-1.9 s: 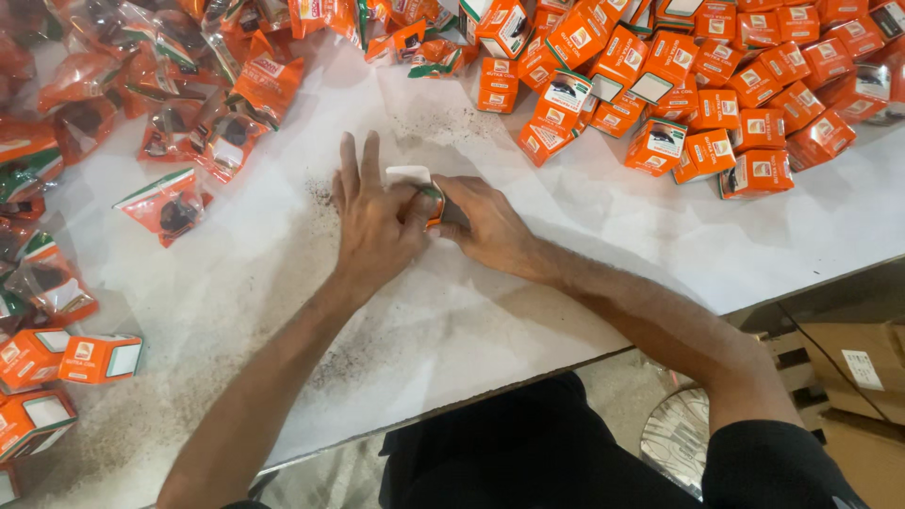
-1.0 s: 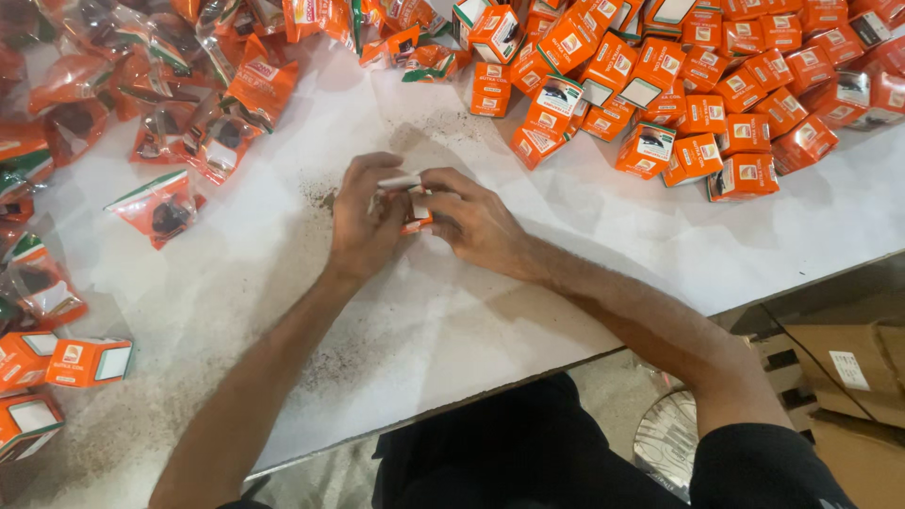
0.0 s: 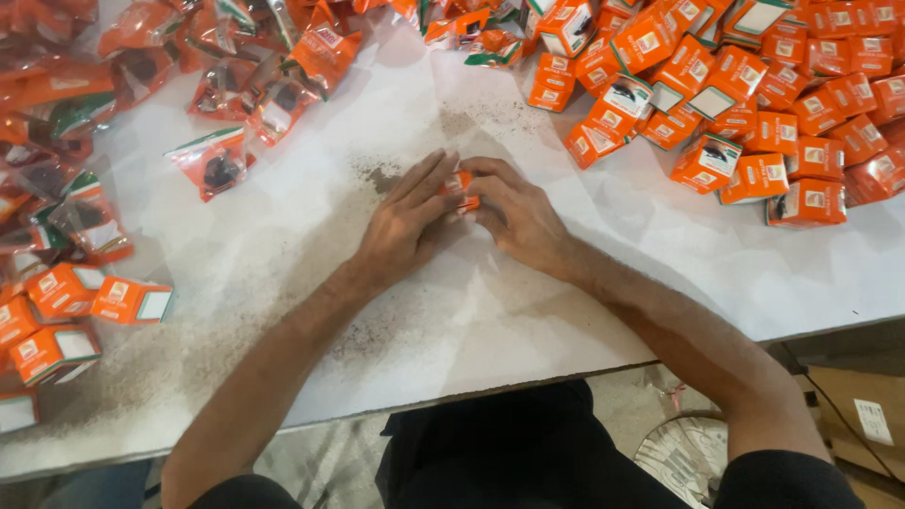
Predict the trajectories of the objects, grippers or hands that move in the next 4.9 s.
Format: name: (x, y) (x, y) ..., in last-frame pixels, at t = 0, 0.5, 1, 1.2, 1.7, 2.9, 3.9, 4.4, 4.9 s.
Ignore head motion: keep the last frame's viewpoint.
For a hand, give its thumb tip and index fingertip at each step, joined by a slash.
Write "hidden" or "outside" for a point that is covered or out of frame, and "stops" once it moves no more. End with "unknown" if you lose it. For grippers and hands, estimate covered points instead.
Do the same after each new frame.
small orange carton: hidden hidden hidden hidden hidden outside (118, 213) stops
small orange carton: (552, 82) (552, 82) (552, 82) (566, 67) (631, 40) hidden hidden hidden hidden
small orange carton: (621, 105) (621, 105) (621, 105) (681, 101) (735, 98) hidden hidden hidden hidden
left hand: (456, 220)/(459, 197) (451, 223)/(457, 201) (429, 205)/(425, 174) (425, 215)/(420, 181) (420, 225)/(414, 192) outside outside outside outside
right hand: (473, 215)/(464, 186) (471, 213)/(466, 194) (501, 156)/(497, 107) (548, 123)/(534, 76) (523, 141)/(524, 83) (374, 190)/(367, 140) stops

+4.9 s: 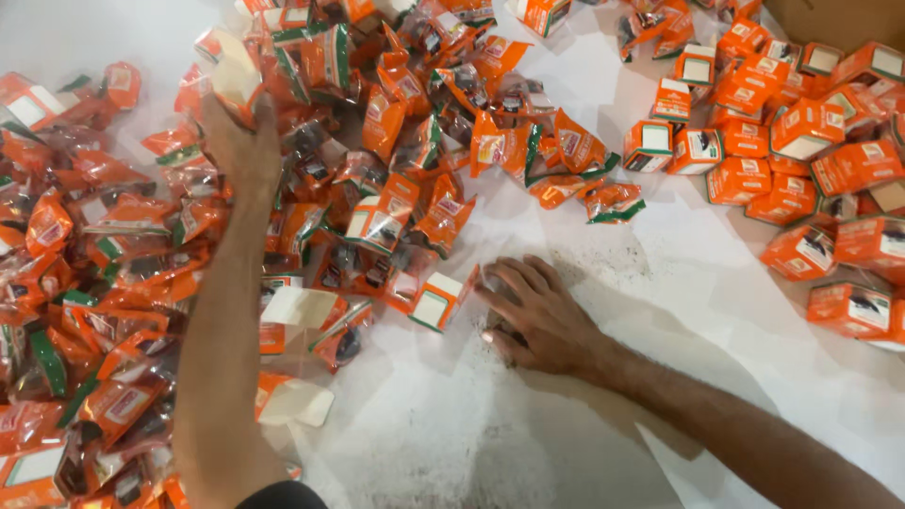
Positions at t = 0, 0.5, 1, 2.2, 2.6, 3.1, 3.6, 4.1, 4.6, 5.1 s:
small orange carton: (233, 78) (569, 253) (658, 314) (583, 356) (570, 358) (580, 367) (600, 377) (706, 279) (806, 256) (806, 256)
small orange carton: (441, 298) (441, 298) (441, 298) (441, 298) (441, 298) (441, 298) (441, 298) (441, 298) (611, 299) (574, 336)
orange and clear plastic pouch: (577, 144) (577, 144) (570, 135) (575, 339) hidden hidden hidden hidden hidden hidden
orange and clear plastic pouch: hidden hidden hidden (551, 212) (551, 212) (551, 212) (551, 212) (551, 212) (562, 185) (554, 346)
left hand: (265, 86)/(229, 74) (545, 277)/(534, 227) (624, 195)/(626, 169) (573, 351)/(564, 331) (561, 331)/(562, 310) (559, 348)/(559, 330) (569, 377)/(571, 365) (467, 328)/(424, 304) (555, 218)/(583, 172) (569, 339)/(567, 325)
right hand: (488, 338)/(478, 289) (556, 311)/(588, 241) (643, 334)/(662, 279) (577, 379)/(573, 325) (579, 378)/(573, 333) (578, 377)/(580, 346) (581, 380)/(592, 343) (653, 324)/(680, 299) (611, 332)/(629, 284) (591, 365)/(587, 315)

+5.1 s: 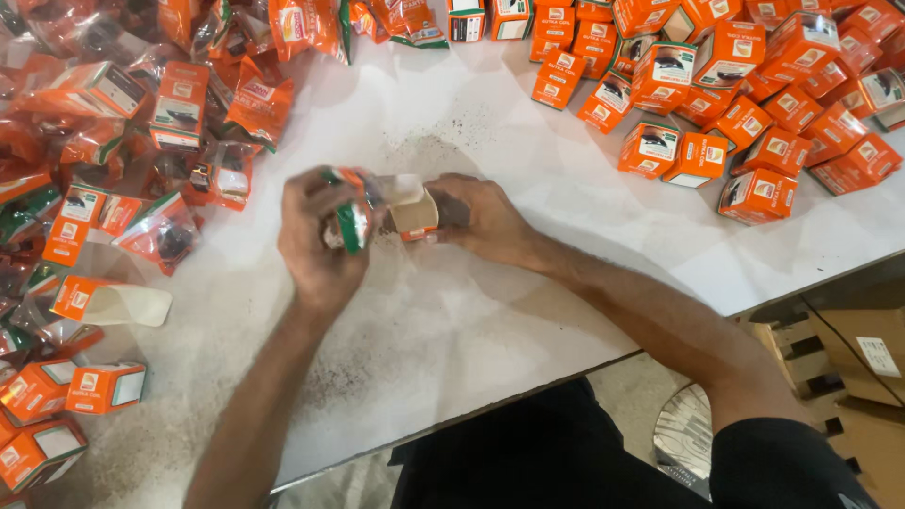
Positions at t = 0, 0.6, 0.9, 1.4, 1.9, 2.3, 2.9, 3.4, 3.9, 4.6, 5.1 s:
small orange carton: (414, 216) (404, 228) (402, 227) (398, 228) (410, 224) (414, 215) (545, 109) stops
small orange carton: hidden hidden hidden hidden (190, 248) (190, 248) (433, 198) (411, 229) (418, 234) (411, 231) (411, 231)
orange and clear plastic pouch: (351, 208) (405, 228) (405, 227) hidden hidden hidden hidden hidden hidden hidden hidden
orange and clear plastic pouch: (229, 174) (229, 174) (229, 174) (229, 174) (229, 174) (229, 174) (229, 174) (344, 234) (415, 226) (410, 223) (406, 235)
left hand: (383, 207)/(359, 185) (402, 223)/(396, 212) (404, 213)/(394, 210) (399, 218)/(401, 202) (414, 239)/(407, 221) (403, 266)/(403, 236) (376, 229)/(359, 183) (347, 245)/(324, 241) (421, 234)/(406, 213) (402, 217)/(403, 217) (386, 220)/(414, 204)
right hand: (431, 241)/(419, 191) (424, 254)/(416, 199) (426, 250)/(422, 194) (429, 245)/(407, 206) (422, 242)/(420, 203) (453, 239)/(422, 225) (428, 227)/(429, 172) (428, 255)/(426, 205) (430, 249)/(418, 201) (421, 260)/(421, 201) (427, 254)/(416, 215)

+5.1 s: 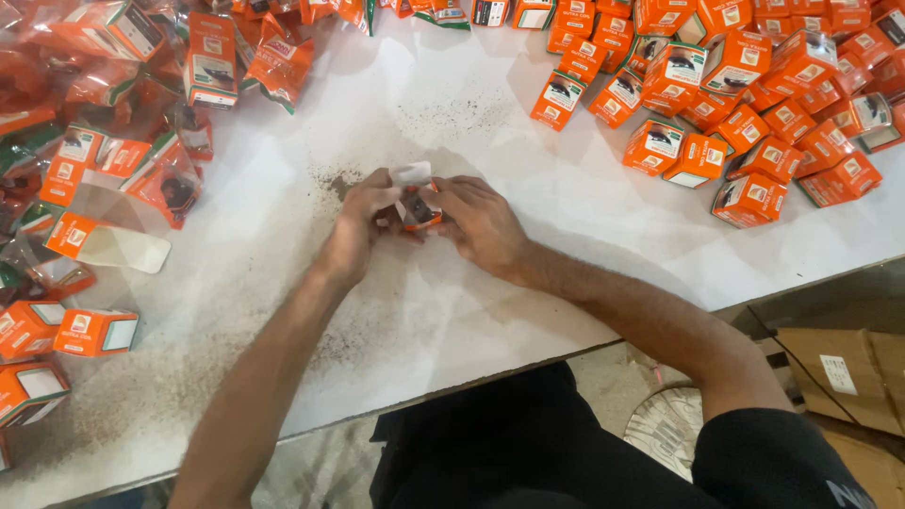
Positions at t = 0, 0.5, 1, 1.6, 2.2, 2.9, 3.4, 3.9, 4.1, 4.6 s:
small orange carton: (211, 59) (211, 59) (211, 59) (190, 25) (428, 190) (416, 200) (412, 200) (420, 215) (419, 205) (412, 200)
orange and clear plastic pouch: (279, 64) (279, 64) (279, 64) (279, 64) (329, 103) (394, 183) (344, 191) (411, 201) (418, 202) (408, 201)
left hand: (394, 192)/(423, 181) (421, 221)/(421, 194) (430, 244)/(417, 225) (219, 64)/(174, 37) (326, 119)/(323, 90) (385, 188)/(384, 174) (366, 189)/(337, 171) (413, 223)/(404, 215) (411, 212)/(418, 191) (414, 188)/(412, 190)
right hand: (429, 232)/(423, 192) (433, 230)/(438, 201) (430, 229)/(433, 196) (439, 194)/(449, 134) (436, 216)/(436, 160) (428, 230)/(432, 170) (420, 235)/(427, 201) (428, 230)/(431, 184) (431, 234)/(426, 176) (430, 234)/(429, 183)

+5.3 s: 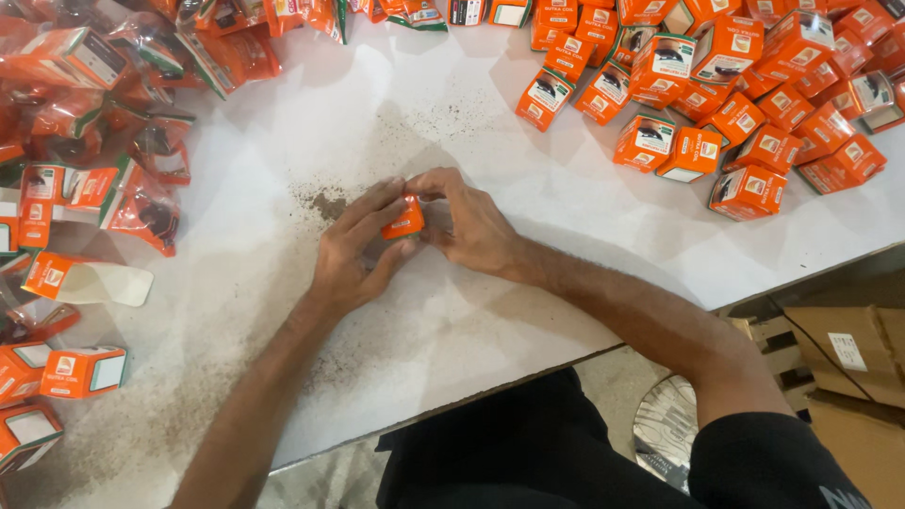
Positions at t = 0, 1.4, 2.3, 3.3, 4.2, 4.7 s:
small orange carton: (403, 218) (500, 128) stops
small orange carton: hidden (359, 236) (404, 225) (403, 223) (397, 228) (406, 230)
orange and clear plastic pouch: (141, 206) (141, 206) (338, 226) (408, 223) (399, 227) hidden
left hand: (410, 241)/(407, 209) (354, 238)/(354, 225) (355, 244)/(331, 207) (403, 211)/(378, 189) (367, 228)/(385, 215) (412, 257)/(405, 223)
right hand: (416, 235)/(420, 187) (401, 279)/(372, 215) (416, 253)/(415, 197) (418, 251)/(413, 191) (419, 250)/(406, 217) (425, 246)/(422, 200)

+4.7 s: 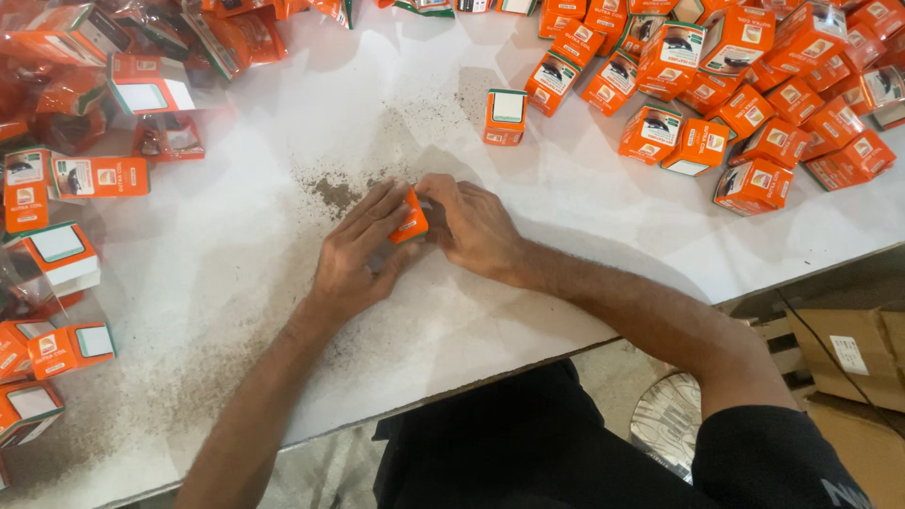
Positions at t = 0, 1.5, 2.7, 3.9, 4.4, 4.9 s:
small orange carton: (407, 218) (503, 16) stops
small orange carton: (149, 83) (407, 194) (397, 206) (407, 219) (400, 210) hidden
small orange carton: (100, 177) (100, 177) (100, 177) (100, 177) (100, 177) (183, 147)
orange and clear plastic pouch: (170, 136) (161, 115) (396, 204) hidden hidden hidden
left hand: (413, 245)/(406, 210) (192, 115)/(116, 71) (394, 202)/(356, 171) (415, 243)/(403, 209) (403, 246)/(409, 222) (196, 177)/(172, 150)
right hand: (427, 235)/(424, 188) (409, 219)/(413, 158) (421, 233)/(413, 171) (432, 233)/(425, 196) (426, 235)/(416, 220) (412, 212)/(416, 146)

